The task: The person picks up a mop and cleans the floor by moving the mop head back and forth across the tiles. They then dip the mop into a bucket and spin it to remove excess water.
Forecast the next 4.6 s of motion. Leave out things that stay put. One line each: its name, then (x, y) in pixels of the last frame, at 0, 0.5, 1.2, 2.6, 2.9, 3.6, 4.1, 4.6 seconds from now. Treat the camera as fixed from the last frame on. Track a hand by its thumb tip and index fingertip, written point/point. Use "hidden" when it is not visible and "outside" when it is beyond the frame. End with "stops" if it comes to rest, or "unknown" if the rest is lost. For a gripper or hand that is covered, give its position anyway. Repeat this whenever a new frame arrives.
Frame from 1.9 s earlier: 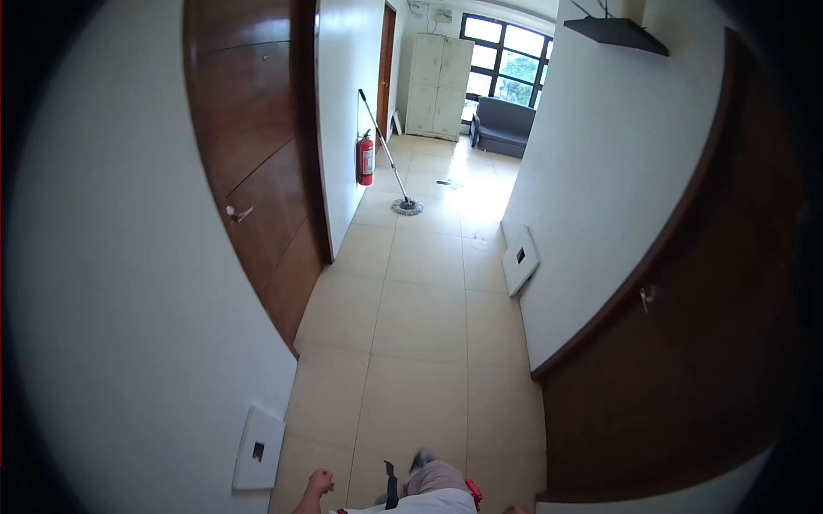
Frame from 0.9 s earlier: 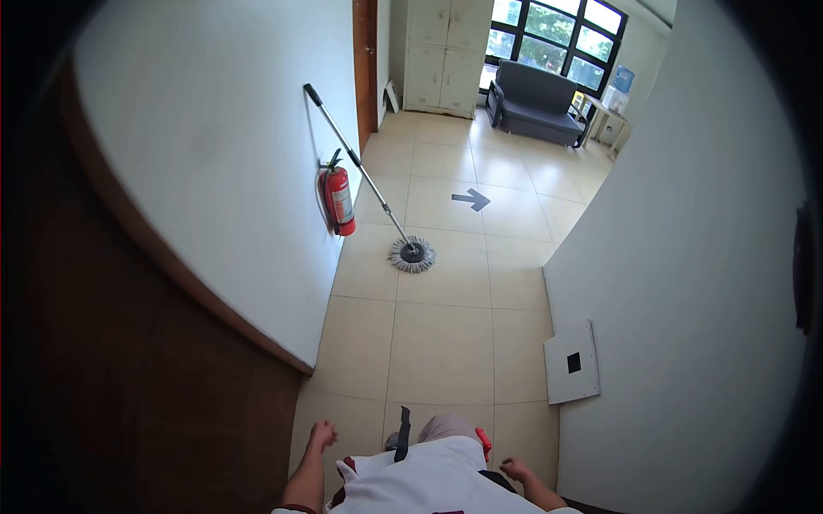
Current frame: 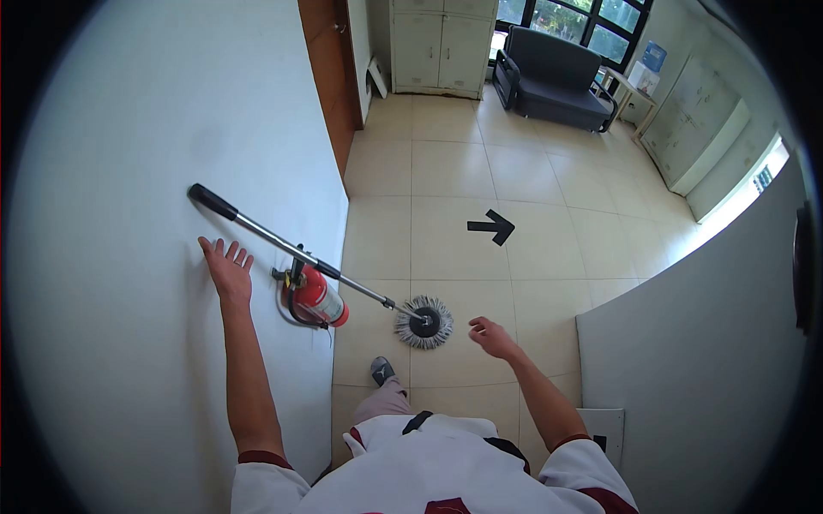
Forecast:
round-head mop with metal handle: (337, 275) (309, 321) (524, 329) (369, 455) (338, 445) (431, 479) (433, 492) (436, 495)
left hand: (202, 241)/(224, 239) (195, 246)/(214, 237) (503, 284)/(502, 295) outside outside outside outside outside
right hand: (471, 333)/(472, 325) (325, 304)/(324, 286) (516, 311)/(521, 308) (380, 438)/(370, 432) (362, 430)/(356, 421) (447, 468)/(440, 464) (453, 486)/(448, 479) (445, 496)/(439, 493)

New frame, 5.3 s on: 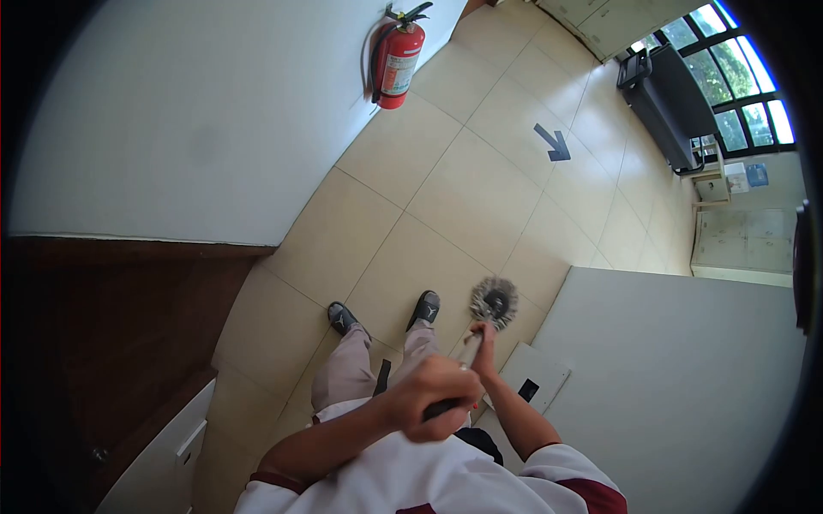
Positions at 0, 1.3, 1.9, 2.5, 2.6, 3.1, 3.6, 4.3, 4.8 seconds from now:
round-head mop with metal handle: (472, 347) (308, 475) (365, 500) (202, 485) (201, 475) outside (193, 483) (210, 482) (370, 501)
left hand: (453, 409)/(445, 402) outside outside outside outside unknown
right hand: (462, 338)/(468, 328) (329, 422)/(325, 414) (379, 453)/(381, 447) (229, 434)/(217, 430) (225, 429)/(216, 426) (205, 499)/(199, 496) (214, 448)/(211, 447) (219, 462)/(218, 452) (389, 467)/(392, 465)

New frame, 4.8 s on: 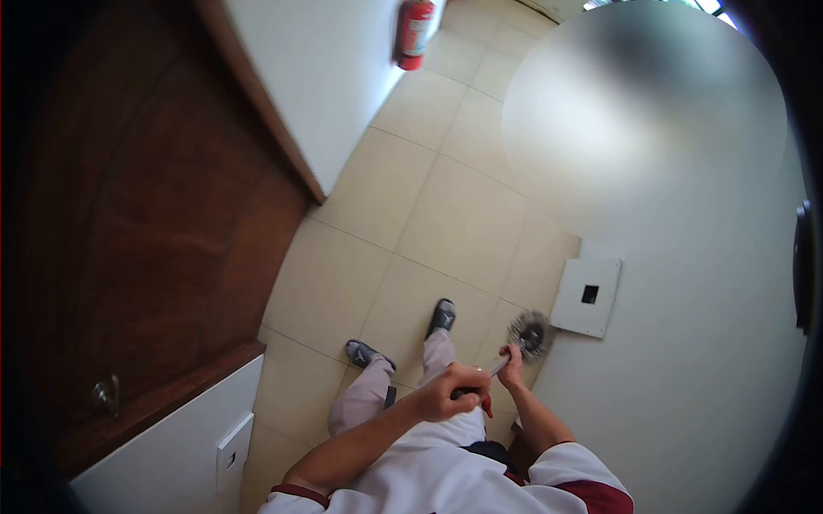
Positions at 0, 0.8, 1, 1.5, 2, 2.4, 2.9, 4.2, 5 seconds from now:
round-head mop with metal handle: (499, 366) (412, 440) (496, 447) (297, 467) (472, 488) (286, 505) outside outside outside
left hand: (470, 406)/(466, 402) outside outside/(466, 511) outside outside outside outside outside outside
right hand: (493, 358)/(498, 352) (414, 407)/(417, 395) (489, 416)/(494, 410) (297, 416)/(289, 409) (473, 447)/(475, 443) (310, 464)/(305, 460) (367, 478)/(369, 471) (441, 507)/(447, 505) outside

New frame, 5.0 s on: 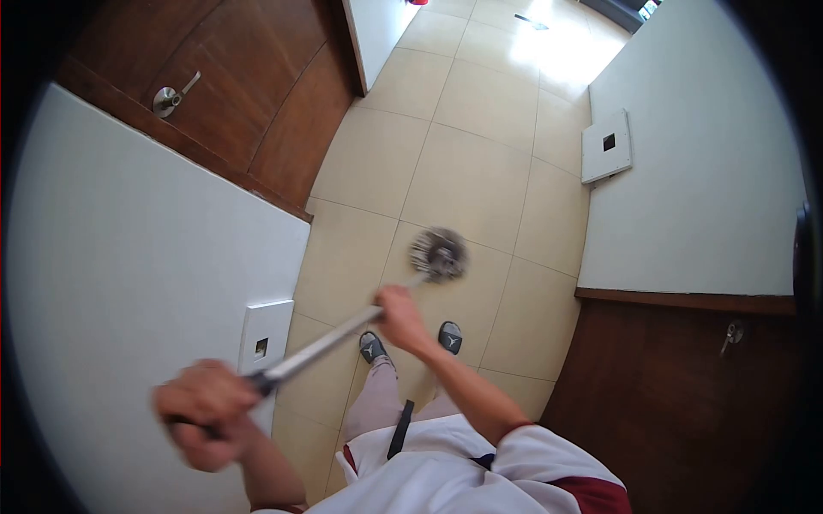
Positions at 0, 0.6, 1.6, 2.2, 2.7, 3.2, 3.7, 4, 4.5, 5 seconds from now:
round-head mop with metal handle: (355, 323) (275, 354) (536, 460) (348, 457) (326, 466) (337, 461) (284, 487) (443, 493) (221, 492) outside
left hand: (195, 434)/(214, 428) (149, 429)/(165, 435) outside outside outside outside outside outside outside outside
right hand: (380, 318)/(380, 304) (319, 340)/(316, 331) (526, 420)/(533, 418) (354, 415)/(353, 412) (345, 425)/(344, 417) (372, 432)/(373, 425) (306, 451)/(305, 445) (458, 455)/(461, 451) (246, 464)/(240, 459) (405, 496)/(407, 492)

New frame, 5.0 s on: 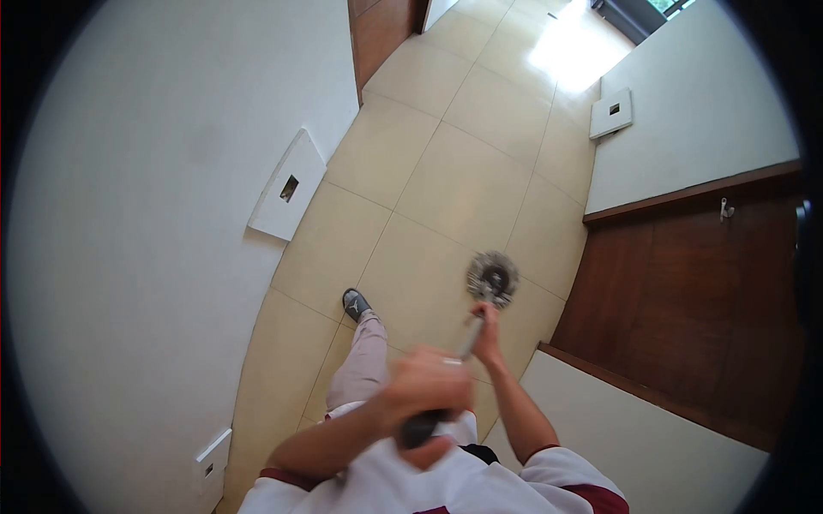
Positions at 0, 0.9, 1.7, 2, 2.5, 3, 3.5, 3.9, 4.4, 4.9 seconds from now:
round-head mop with metal handle: (472, 335) (316, 384) (203, 386) (280, 434) (280, 431) (243, 472) (347, 491) (195, 475) (368, 513) (188, 497)
left hand: (438, 431)/(428, 410) outside/(200, 495) (136, 495)/(138, 484) outside/(187, 506) (179, 492)/(193, 487) outside outside outside outside outside
right hand: (464, 323)/(471, 309) (341, 357)/(341, 343) (238, 349)/(233, 344) (329, 398)/(327, 387) (331, 406)/(328, 398) (275, 431)/(275, 422) (377, 457)/(375, 452) (212, 443)/(206, 439) (394, 482)/(394, 478) (207, 466)/(201, 462)

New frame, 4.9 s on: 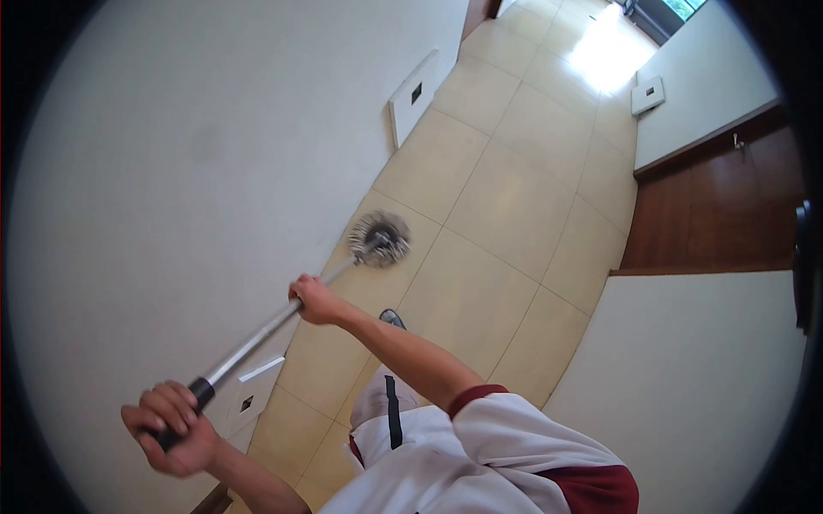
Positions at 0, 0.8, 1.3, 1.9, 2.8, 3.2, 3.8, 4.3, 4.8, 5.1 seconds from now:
round-head mop with metal handle: (280, 317) (439, 426) (290, 426) (415, 448) (463, 501) (287, 500) outside (274, 513) outside outside
left hand: (140, 437)/(161, 427) (371, 491)/(381, 486) outside (344, 506)/(350, 504) outside outside outside outside outside outside
right hand: (304, 311)/(296, 303) (455, 399)/(458, 394) (312, 388)/(309, 380) (440, 420)/(442, 415) (475, 458)/(479, 456) (315, 458)/(313, 457) (398, 491)/(400, 488) (304, 480)/(299, 476) (348, 499)/(347, 497) (426, 496)/(428, 494)

